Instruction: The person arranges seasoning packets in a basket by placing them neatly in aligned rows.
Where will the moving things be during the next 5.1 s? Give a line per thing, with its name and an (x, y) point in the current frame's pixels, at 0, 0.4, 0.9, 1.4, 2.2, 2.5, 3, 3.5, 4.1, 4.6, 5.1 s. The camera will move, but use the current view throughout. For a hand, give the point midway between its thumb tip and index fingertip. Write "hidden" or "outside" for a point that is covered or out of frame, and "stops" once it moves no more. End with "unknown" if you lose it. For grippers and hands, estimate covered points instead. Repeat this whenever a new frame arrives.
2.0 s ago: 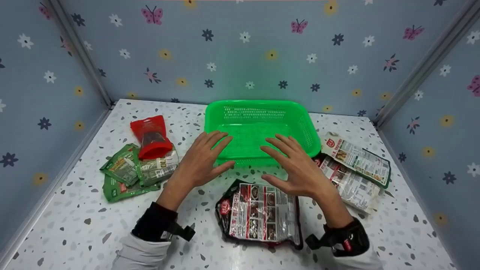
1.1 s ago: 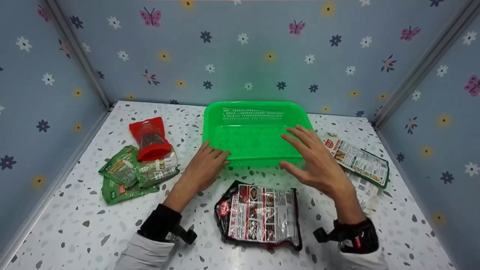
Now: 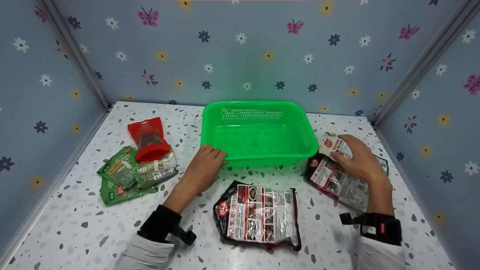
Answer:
white and green seasoning pouch: (355, 160) (355, 160) (356, 158) (357, 158) (362, 154) (363, 145) (372, 130) (375, 126) (378, 116) (367, 112) (348, 104)
right hand: (328, 141) (326, 149) (324, 153) (330, 152) (347, 148) (356, 140) (371, 135) (378, 130) (384, 116) (372, 113) (352, 106)

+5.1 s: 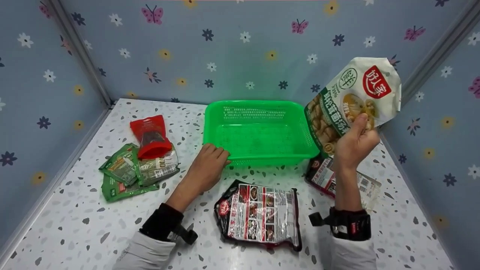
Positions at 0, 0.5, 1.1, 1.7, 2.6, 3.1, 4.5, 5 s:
white and green seasoning pouch: (353, 105) (324, 105) (309, 115) (307, 118) stops
right hand: (356, 107) (327, 105) (311, 112) (305, 118) (304, 127) (304, 127) (308, 112) (315, 106)

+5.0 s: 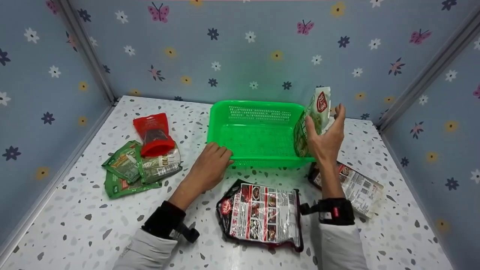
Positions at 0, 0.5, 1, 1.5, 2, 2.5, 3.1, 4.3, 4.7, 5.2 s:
right hand: (319, 108) (327, 103) (334, 113) (326, 137) (320, 162) (317, 179) (318, 181) (333, 184) (332, 181) (336, 189)

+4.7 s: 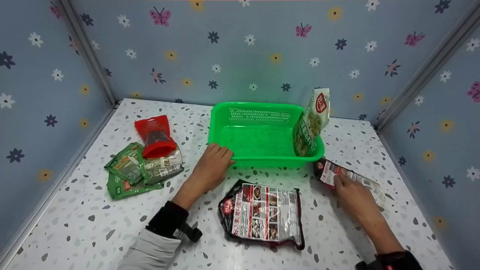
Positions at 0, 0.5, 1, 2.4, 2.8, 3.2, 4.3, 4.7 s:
dark purple and cream seasoning pouch: (349, 182) (348, 185) (335, 191) (322, 166) (325, 136) (323, 114) (316, 102) (305, 104)
right hand: (331, 180) (335, 188) (333, 191) (326, 167) (326, 141) (326, 116) (316, 105) (308, 105)

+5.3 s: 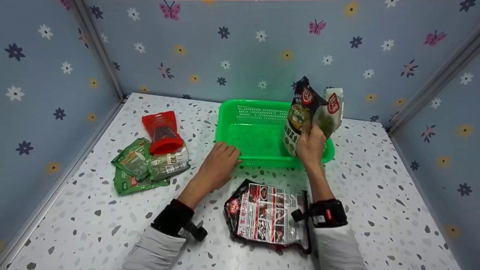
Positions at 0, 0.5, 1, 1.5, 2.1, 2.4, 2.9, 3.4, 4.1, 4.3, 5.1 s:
right hand: (299, 120) (296, 127) (296, 129) (297, 125) (302, 128) (299, 125) (295, 131) (295, 130) (289, 128) (288, 127) (301, 118)

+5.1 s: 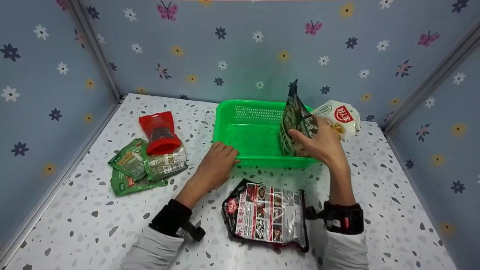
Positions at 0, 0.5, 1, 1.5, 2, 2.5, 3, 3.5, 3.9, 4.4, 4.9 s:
white and green seasoning pouch: (329, 125) (329, 125) (329, 125) (325, 130) (323, 129) (319, 123) (316, 122) stops
right hand: (298, 118) (354, 107) (361, 116) (333, 121) (331, 121) (324, 116) (319, 118) (316, 122) stops

